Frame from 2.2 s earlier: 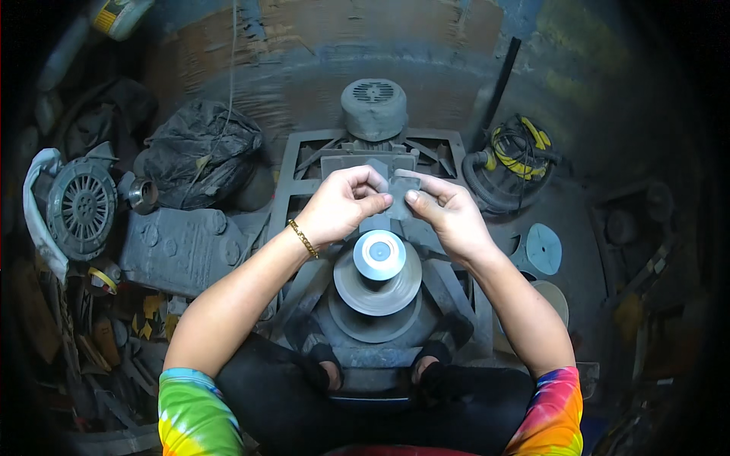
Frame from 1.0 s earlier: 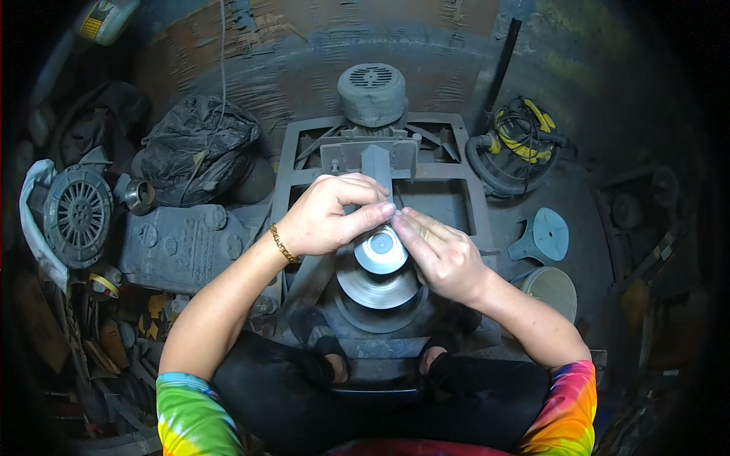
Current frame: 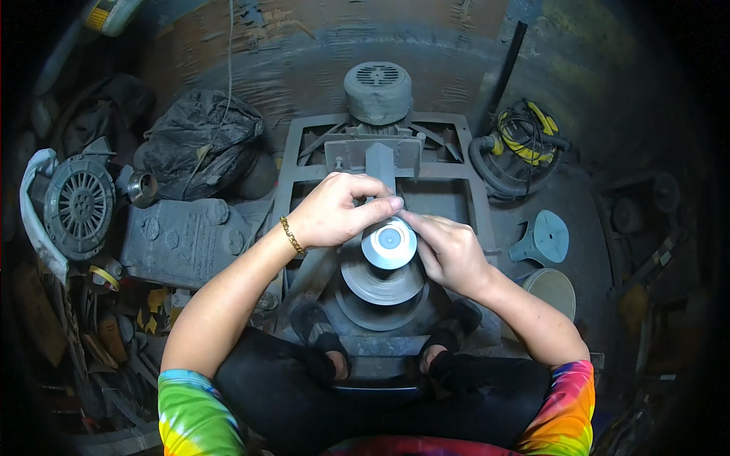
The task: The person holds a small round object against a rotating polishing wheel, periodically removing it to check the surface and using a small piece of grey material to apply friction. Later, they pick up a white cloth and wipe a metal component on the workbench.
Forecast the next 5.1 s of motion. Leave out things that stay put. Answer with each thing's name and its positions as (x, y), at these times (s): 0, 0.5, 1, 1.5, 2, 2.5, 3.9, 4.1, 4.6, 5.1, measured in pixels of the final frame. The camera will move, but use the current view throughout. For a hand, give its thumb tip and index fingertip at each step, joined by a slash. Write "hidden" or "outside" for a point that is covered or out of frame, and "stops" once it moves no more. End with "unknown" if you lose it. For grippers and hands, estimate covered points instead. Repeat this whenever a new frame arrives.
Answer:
small grey sandpaper piece: (400, 214) (397, 214) (401, 214) (405, 217) (404, 213) (409, 169) (396, 211) stops
left hand: (393, 207)/(387, 207) (392, 203)/(385, 207) (393, 207)/(391, 209) (398, 216)/(396, 212) (392, 207)/(391, 207) (382, 171)/(394, 159) (390, 203)/(383, 210) (389, 204)/(381, 208) (386, 205)/(378, 213) (388, 208)/(387, 210)
right hand: (418, 237)/(405, 213) (413, 234)/(401, 213) (424, 239)/(407, 215) (424, 245)/(411, 218) (422, 238)/(409, 213) (443, 195)/(429, 167) (428, 244)/(406, 213) (429, 242)/(404, 210) (420, 239)/(400, 214) (426, 242)/(404, 212)

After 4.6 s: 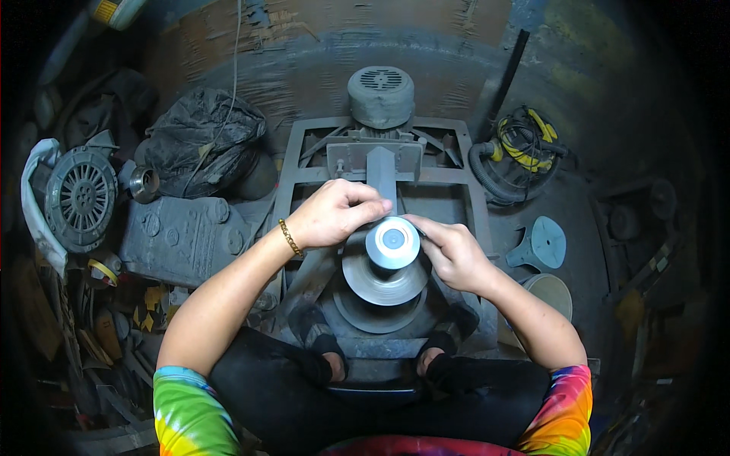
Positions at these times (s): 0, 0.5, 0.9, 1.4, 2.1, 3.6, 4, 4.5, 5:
left hand: (388, 206)/(380, 215) (391, 209)/(389, 211) (386, 219)/(384, 218) (391, 224)/(387, 220) (396, 211)/(385, 211) (386, 215)/(379, 212) (395, 223)/(387, 216) stops

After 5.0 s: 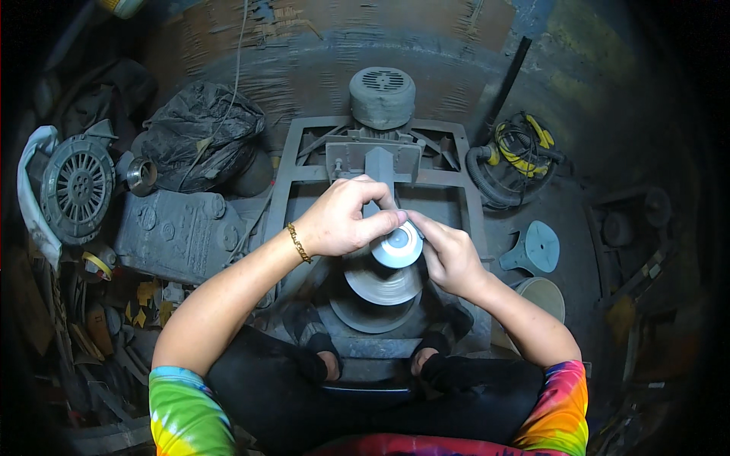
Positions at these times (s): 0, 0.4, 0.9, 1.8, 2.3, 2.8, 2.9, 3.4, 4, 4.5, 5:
small grey sandpaper piece: hidden (401, 214) (423, 177) (412, 220) (410, 218) (410, 216) (411, 217) (407, 215) (409, 215) (410, 217) (402, 219)
left hand: (395, 220)/(385, 217) (390, 217)/(381, 216) (405, 182)/(400, 182) (406, 209)/(391, 217) (403, 205)/(382, 218) (406, 200)/(384, 215) (405, 201)/(386, 214) (404, 203)/(381, 214) (415, 195)/(394, 213) (415, 201)/(399, 214) (400, 203)/(393, 217)
right hand: (423, 241)/(407, 211) (419, 236)/(401, 212) (438, 185)/(428, 160) (428, 236)/(420, 217) (421, 243)/(412, 222) (422, 240)/(411, 221) (424, 241)/(412, 221) (417, 241)/(408, 220) (420, 243)/(408, 223) (423, 244)/(411, 225) (417, 247)/(407, 229)

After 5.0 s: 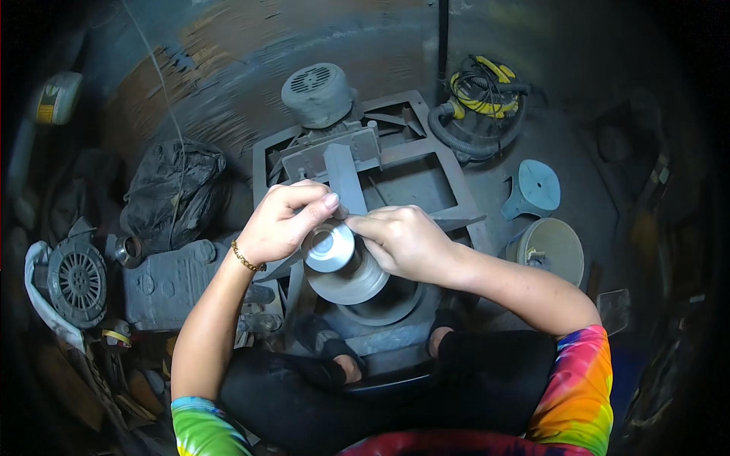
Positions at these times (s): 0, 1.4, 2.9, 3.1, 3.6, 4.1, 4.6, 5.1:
small grey sandpaper piece: (342, 215) (349, 182) (339, 216) (332, 213) (326, 213) (371, 174) (301, 215) (350, 303)
left hand: (331, 202)/(336, 216) (334, 187)/(335, 185) (330, 204)/(330, 217) (322, 200)/(327, 217) (317, 200)/(326, 215) (323, 201)/(328, 161) (276, 234)/(275, 215) (320, 295)/(311, 290)
right hand: (369, 238)/(352, 223) (365, 190)/(359, 157) (366, 240)/(348, 213) (365, 240)/(345, 212) (361, 242)/(341, 213) (382, 183)/(368, 143) (321, 238)/(314, 222) (345, 305)/(348, 285)

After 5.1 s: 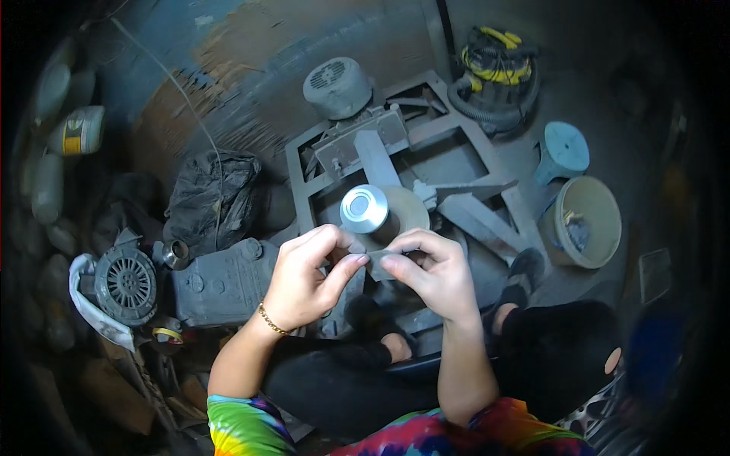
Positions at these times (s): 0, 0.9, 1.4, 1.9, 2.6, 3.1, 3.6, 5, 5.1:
small grey sandpaper piece: (381, 263) (366, 248) (367, 249) (369, 247) (368, 249) stops
right hand: (376, 265)/(378, 247) (368, 233)/(371, 235) (369, 232)/(373, 234) (369, 233)/(372, 236) (367, 234)/(371, 237) (368, 233)/(373, 235) stops

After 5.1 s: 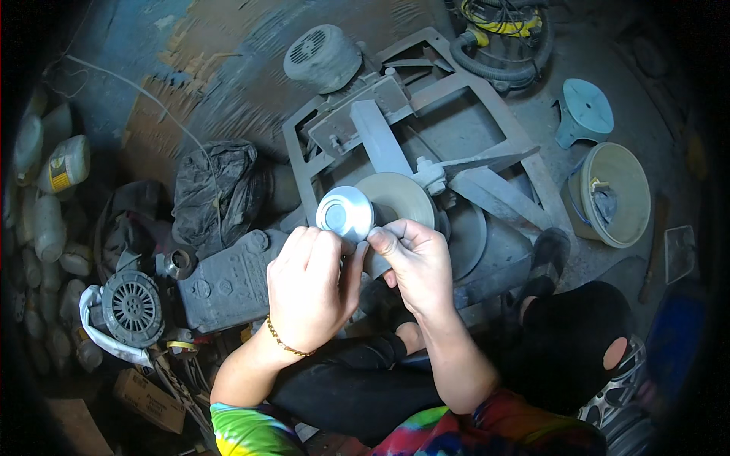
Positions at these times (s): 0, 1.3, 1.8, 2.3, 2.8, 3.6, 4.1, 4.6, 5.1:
small grey sandpaper piece: (373, 259) (358, 248) (359, 247) (367, 250) (369, 254) (366, 254) (355, 252) (371, 254) (384, 252)
left hand: (356, 252)/(342, 255) (340, 244)/(319, 249) (341, 244)/(319, 249) (351, 247)/(332, 250) (351, 250)/(334, 252) (348, 251)/(330, 252) (328, 244)/(312, 250) (351, 248)/(332, 249) (357, 254)/(352, 239)
right hand: (369, 230)/(371, 241) (357, 231)/(375, 253) (356, 229)/(374, 249) (368, 227)/(378, 248) (367, 229)/(375, 250) (368, 231)/(376, 251) (350, 237)/(375, 256) (374, 233)/(386, 255) (452, 228)/(397, 231)

